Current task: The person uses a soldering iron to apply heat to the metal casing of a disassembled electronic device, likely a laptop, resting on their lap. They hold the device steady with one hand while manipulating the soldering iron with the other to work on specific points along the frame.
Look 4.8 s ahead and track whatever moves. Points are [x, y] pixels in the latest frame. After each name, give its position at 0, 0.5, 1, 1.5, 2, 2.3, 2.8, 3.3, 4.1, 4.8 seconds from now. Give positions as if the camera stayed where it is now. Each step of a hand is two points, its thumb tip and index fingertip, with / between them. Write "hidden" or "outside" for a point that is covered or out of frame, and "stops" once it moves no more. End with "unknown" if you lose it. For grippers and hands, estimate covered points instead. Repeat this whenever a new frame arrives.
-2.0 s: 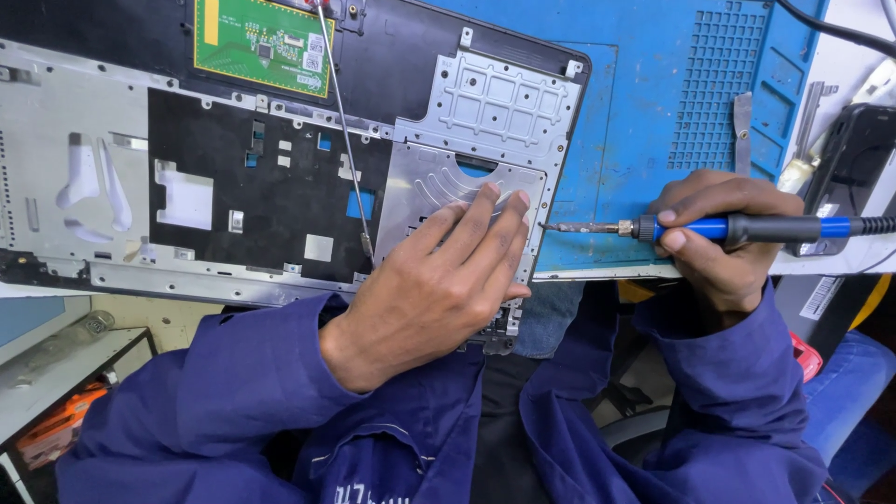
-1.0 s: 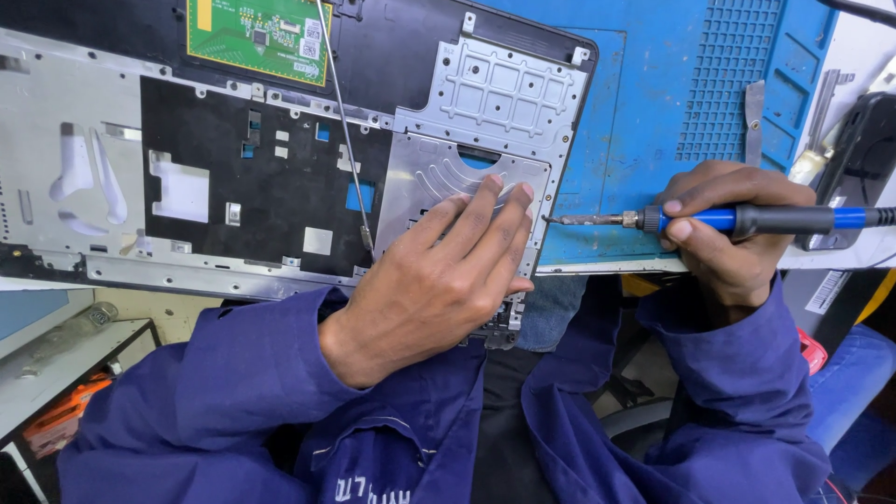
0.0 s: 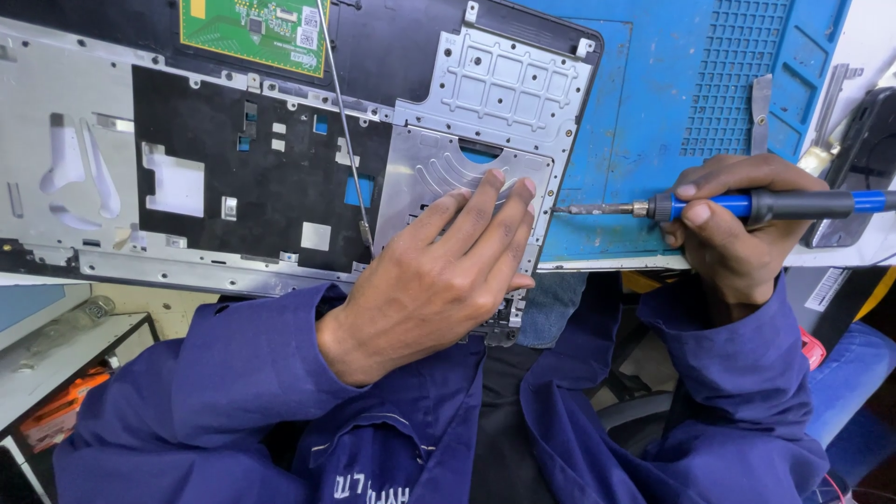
blue and grey soldering iron: [732, 207] [724, 210] [731, 207] [726, 211] [731, 206] [730, 209] [727, 207] [725, 208] [756, 189] [762, 244]
right hand: [684, 204]/[688, 195] [675, 207]/[677, 198] [685, 203]/[688, 194] [682, 206]/[686, 194] [686, 200]/[688, 194] [683, 205]/[686, 197] [679, 203]/[683, 194] [677, 204]/[681, 196] [715, 178]/[724, 171] [723, 245]/[728, 216]

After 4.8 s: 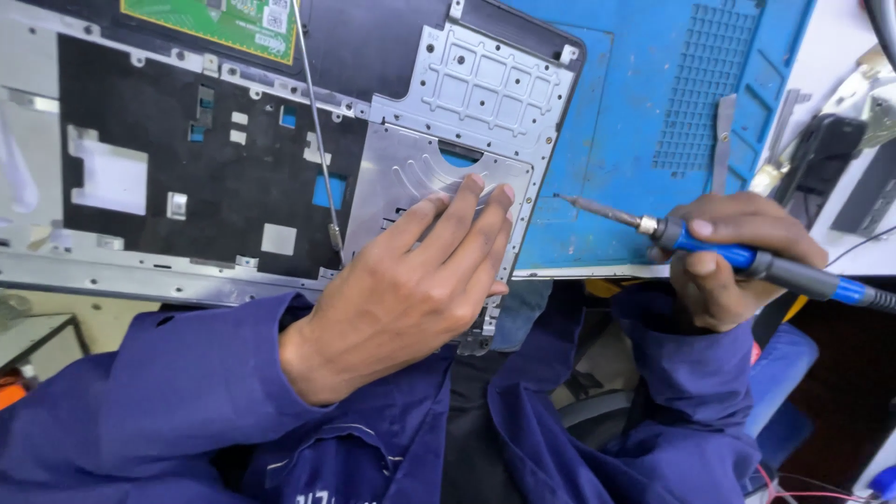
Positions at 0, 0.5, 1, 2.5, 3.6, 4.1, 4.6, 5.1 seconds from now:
blue and grey soldering iron: [731, 253] [717, 226] [701, 230] [720, 206] [722, 198] [724, 200] [734, 202] [731, 195]
left hand: [510, 283]/[504, 208] [508, 269]/[501, 201] [509, 273]/[501, 202] [509, 272]/[502, 201] [509, 267]/[503, 199] [503, 254]/[500, 200] [490, 240]/[500, 199] [485, 237]/[499, 201]
right hand: [695, 253]/[699, 225] [690, 222]/[680, 209] [662, 224]/[666, 211] [685, 190]/[694, 189] [692, 176]/[691, 185] [717, 227]/[709, 187] [707, 210]/[716, 191] [699, 206]/[722, 184]

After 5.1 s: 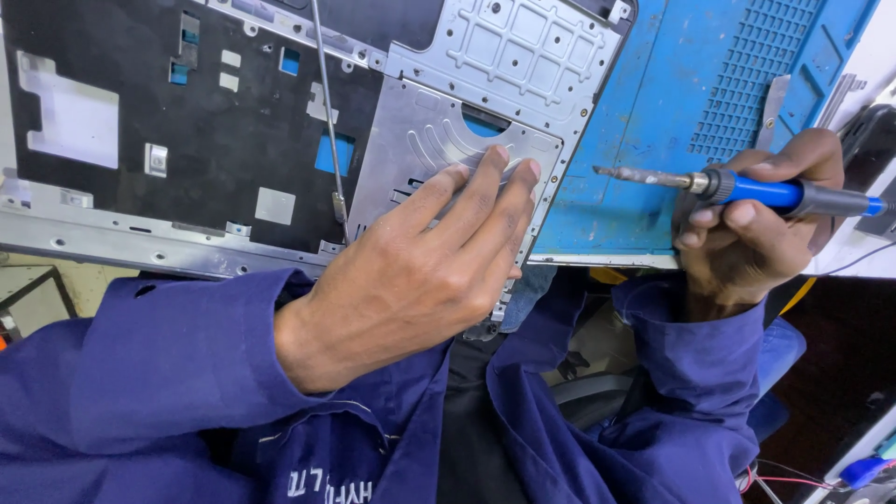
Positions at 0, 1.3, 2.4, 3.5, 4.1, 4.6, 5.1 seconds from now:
blue and grey soldering iron: [774, 195] [750, 195] [771, 202] [766, 208] [766, 207] [771, 208] [763, 206]
left hand: [504, 226]/[521, 186] [496, 214]/[526, 179] stops
right hand: [737, 204]/[765, 181] [742, 200]/[726, 174] [741, 200]/[746, 177] [729, 202]/[751, 187] stops

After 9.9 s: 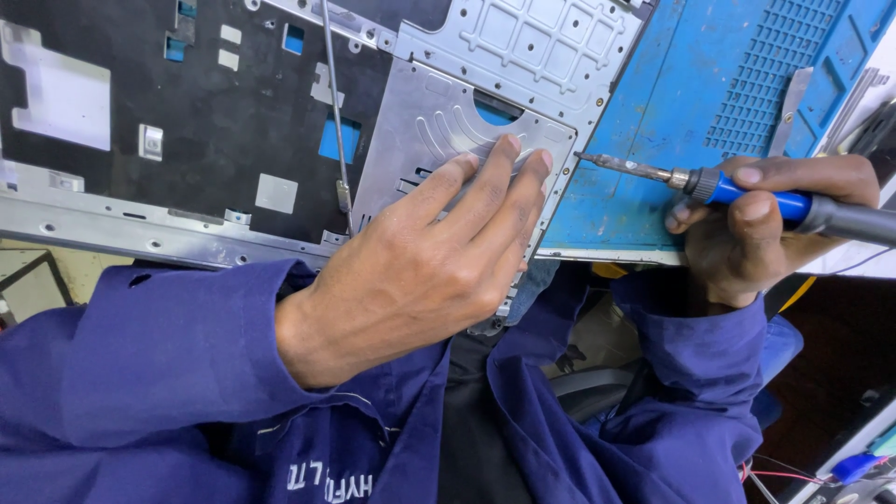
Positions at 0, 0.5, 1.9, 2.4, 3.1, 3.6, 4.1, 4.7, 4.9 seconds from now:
blue and grey soldering iron: [781, 203] [793, 205] [791, 206] [788, 221] [779, 221] [783, 218] [780, 215] [787, 205] [780, 204]
right hand: [747, 197]/[768, 181] [759, 195]/[771, 184] [750, 195]/[763, 185] [750, 203]/[757, 201] [740, 204]/[755, 200] [745, 198]/[758, 195] [744, 202]/[758, 191] [746, 190]/[756, 180] [740, 189]/[747, 180]

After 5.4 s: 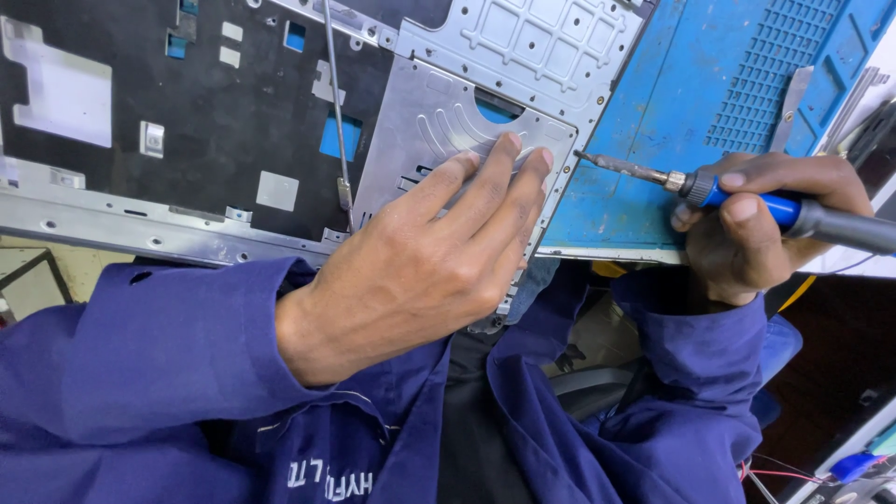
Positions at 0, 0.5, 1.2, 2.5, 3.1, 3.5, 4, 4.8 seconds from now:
blue and grey soldering iron: [773, 209] [828, 182] [819, 180] [758, 211] [748, 213] [751, 214] [788, 194] [770, 192]
left hand: [508, 207]/[537, 170] [533, 223]/[561, 187] [550, 213]/[570, 161] [557, 241]/[557, 150] [554, 235]/[556, 147] stops
right hand: [727, 195]/[738, 188] [801, 163]/[792, 170] [796, 163]/[783, 168] [712, 194]/[723, 187] [705, 195]/[713, 190] [705, 198]/[712, 189] [754, 175]/[765, 170] [744, 155]/[744, 172]

